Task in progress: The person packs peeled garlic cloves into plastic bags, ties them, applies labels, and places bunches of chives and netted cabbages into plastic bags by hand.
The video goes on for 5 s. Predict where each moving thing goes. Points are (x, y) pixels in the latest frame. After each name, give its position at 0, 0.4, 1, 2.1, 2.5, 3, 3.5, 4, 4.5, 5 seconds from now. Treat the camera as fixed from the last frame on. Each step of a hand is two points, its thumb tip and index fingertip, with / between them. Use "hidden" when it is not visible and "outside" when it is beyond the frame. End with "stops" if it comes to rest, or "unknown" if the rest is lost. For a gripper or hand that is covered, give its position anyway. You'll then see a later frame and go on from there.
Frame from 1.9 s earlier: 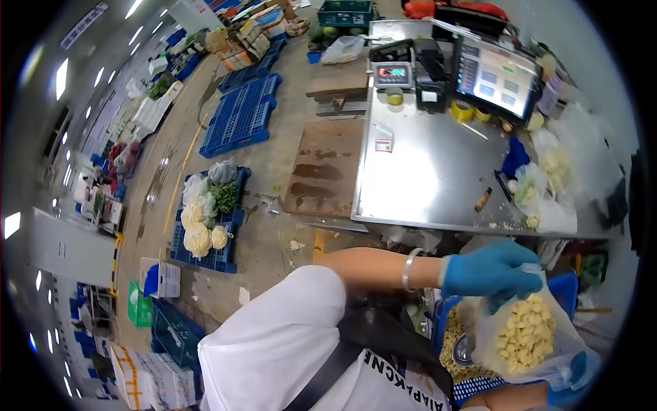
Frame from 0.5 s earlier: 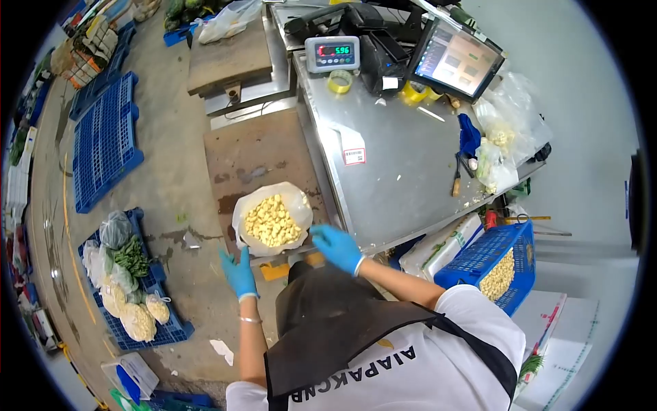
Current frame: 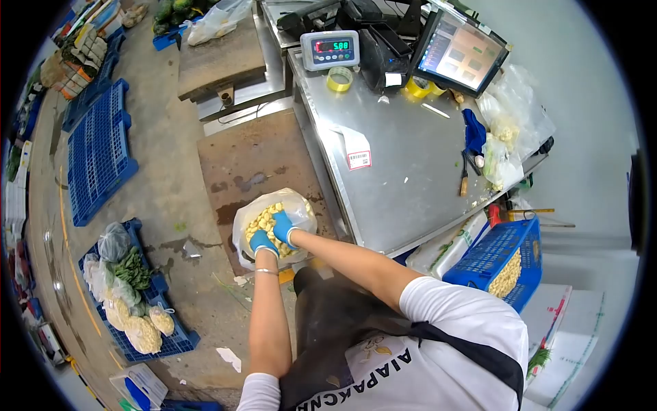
double handful of garlic cloves: (270, 228) (267, 231) (271, 233) (261, 231) (258, 235) (258, 248) (494, 269) hidden hidden hidden
left hand: (262, 227)/(264, 220) (256, 229)/(275, 223) (260, 227)/(270, 220) (265, 230)/(272, 223) (257, 238)/(266, 232) (250, 249)/(261, 240) (494, 283)/(492, 277) (513, 296)/(508, 289) (248, 259)/(247, 259) (233, 249)/(238, 252)
right hand: (271, 225)/(269, 216) (266, 234)/(270, 219) (269, 239)/(275, 219) (256, 234)/(258, 224) (254, 241)/(256, 228) (257, 254)/(258, 243) (493, 278)/(503, 269) (530, 293)/(534, 289) (271, 250)/(265, 240) (264, 237)/(267, 234)

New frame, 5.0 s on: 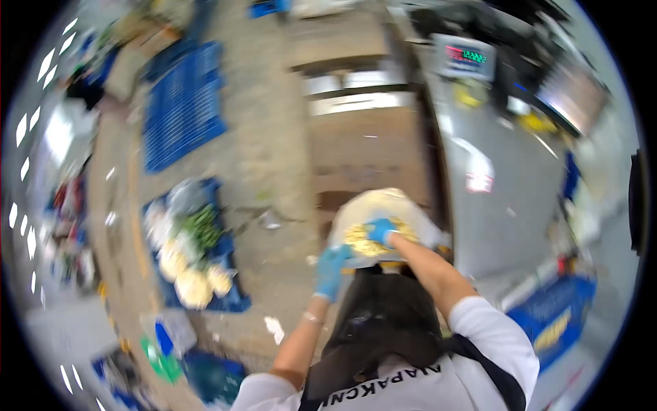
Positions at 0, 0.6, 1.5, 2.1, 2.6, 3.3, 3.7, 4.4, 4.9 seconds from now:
clear plastic bag of peeled garlic: (382, 226) (382, 226) (382, 226) (382, 226) (382, 226) (417, 257) (498, 283) (520, 253) (507, 243)
small handful of garlic cloves: (376, 234) (395, 250) (403, 265) (396, 261) (554, 340) hidden hidden hidden hidden
left hand: (348, 249)/(351, 251) (349, 259)/(349, 263) (344, 261)/(345, 273) (330, 262)/(332, 271) (351, 256)/(348, 268) (463, 286)/(462, 290) unknown
right hand: (368, 234)/(369, 231) (387, 257)/(385, 254) (394, 251)/(390, 256) (393, 249)/(387, 249) (569, 325)/(569, 316) (539, 268)/(548, 244) (578, 254)/(573, 240) (566, 285)/(564, 273) (545, 237)/(543, 237)

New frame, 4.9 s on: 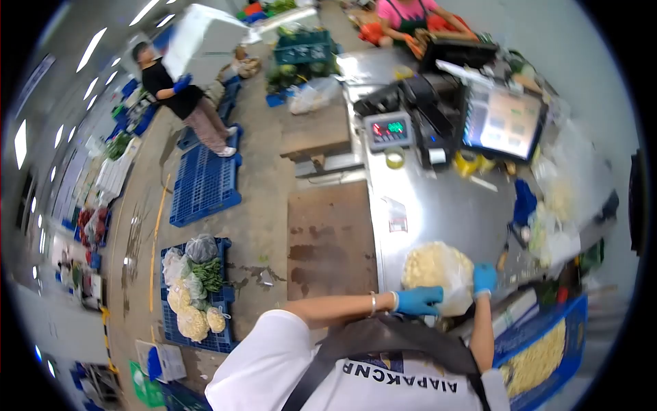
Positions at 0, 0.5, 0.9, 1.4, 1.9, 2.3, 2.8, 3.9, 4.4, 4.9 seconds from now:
clear plastic bag of peeled garlic: (437, 275) (448, 279) (443, 279) (443, 274) (440, 276) (439, 273) (446, 262) (440, 273) (433, 278) (414, 315)
red-bordered sticker label: (397, 223) (397, 223) (397, 223) (397, 223) (397, 223) (397, 223) (428, 238) (447, 250) (440, 259) hidden
white label backing paper: (395, 209) (395, 209) (395, 209) (395, 209) (395, 209) (395, 209) (423, 228) (376, 254) (330, 313) (258, 388)
left hand: (438, 307)/(434, 300) (449, 282)/(441, 292) (427, 305)/(421, 303) (458, 279)/(467, 257) (433, 290)/(427, 289) (398, 219)/(390, 219) (427, 222)/(430, 224) (372, 248)/(374, 247) (322, 309)/(322, 305) (255, 386)/(258, 383)
right hand: (480, 263)/(480, 264) (481, 257)/(480, 251) (468, 251)/(469, 247) (465, 276)/(460, 270) (466, 257)/(467, 253) (462, 261)/(465, 249) (455, 247)/(459, 227) (455, 244)/(465, 229) (433, 290)/(447, 259) (395, 313)/(394, 314)

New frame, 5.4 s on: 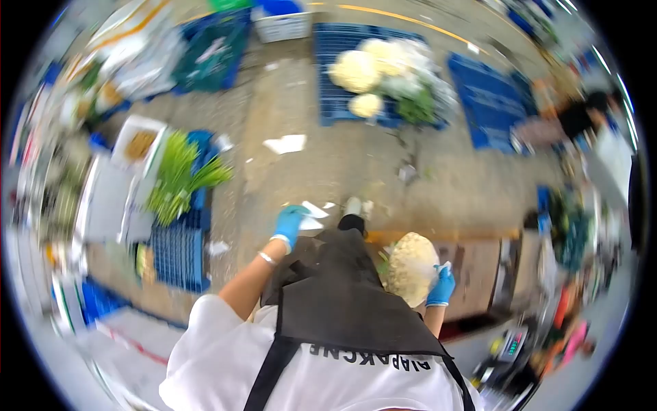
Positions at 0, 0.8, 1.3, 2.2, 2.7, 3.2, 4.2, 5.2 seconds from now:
clear plastic bag of peeled garlic: (413, 269) (351, 68) (351, 74) (351, 74) (351, 74) hidden hidden hidden
white label backing paper: (309, 219) (258, 206) (211, 172) (218, 42) (222, 20) hidden hidden hidden
strip of five red-bordered labels: hidden (212, 67) (212, 67) (212, 67) (212, 67) (212, 67) (171, 64) (156, 119)
left hand: (301, 213)/(307, 211) (260, 211)/(256, 206) (213, 171)/(213, 168) (161, 90)/(166, 91) (171, 75)/(174, 77) (170, 90)/(174, 92) (161, 58)/(161, 66) (135, 143)/(145, 145)
right hand: (449, 264)/(438, 267) (351, 61)/(346, 62) (216, 173)/(191, 171) (234, 41)/(232, 51) (222, 22)/(223, 17) (198, 68)/(200, 69) (167, 49)/(164, 53) (146, 118)/(153, 124)

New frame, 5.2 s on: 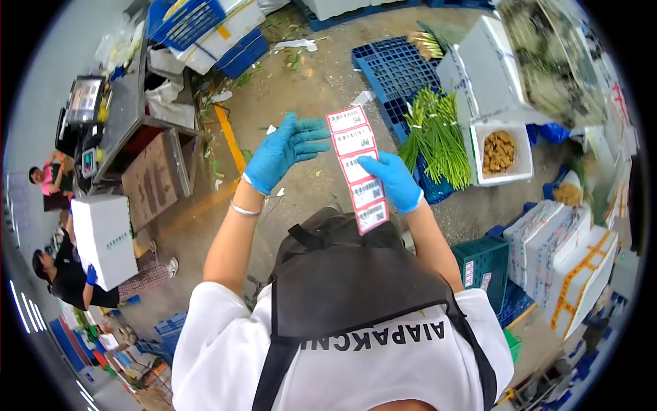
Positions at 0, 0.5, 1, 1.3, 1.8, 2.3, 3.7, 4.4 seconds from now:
strip of five red-bordered labels: (358, 169) (218, 102) (146, 76) (123, 85) (125, 113) (114, 72) stops
blue basket of peeled garlic: (183, 17) (183, 17) (183, 17) (183, 17) (183, 17) (189, 5) outside outside
left hand: (299, 118)/(323, 129) (202, 93)/(208, 92) (137, 81)/(142, 79) (118, 89)/(123, 88) (117, 119)/(120, 120) (142, 45)/(143, 48) (142, 8)/(149, 8) outside
right hand: (363, 161)/(354, 161) (221, 97)/(222, 103) (164, 72)/(168, 77) (139, 81)/(143, 84) (146, 55)/(149, 58) outside outside outside

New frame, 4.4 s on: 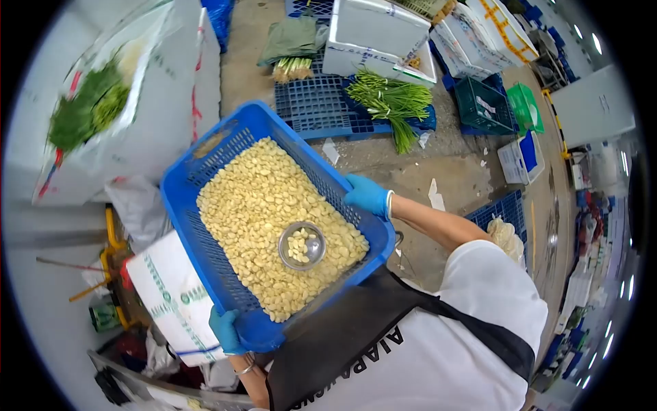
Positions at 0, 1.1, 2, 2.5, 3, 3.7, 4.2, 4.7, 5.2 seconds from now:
blue basket of peeled garlic: (277, 224) (259, 195) (260, 201) (260, 201) (260, 201) (260, 201) (260, 201) hidden hidden
bunch of chives with black band: (88, 106) (88, 106) (88, 106) (88, 106) hidden hidden hidden outside outside
left hand: (233, 314)/(229, 299) (223, 285)/(219, 275) outside unknown
right hand: (339, 199)/(333, 184) (328, 241)/(331, 231) (179, 392)/(179, 381) unknown

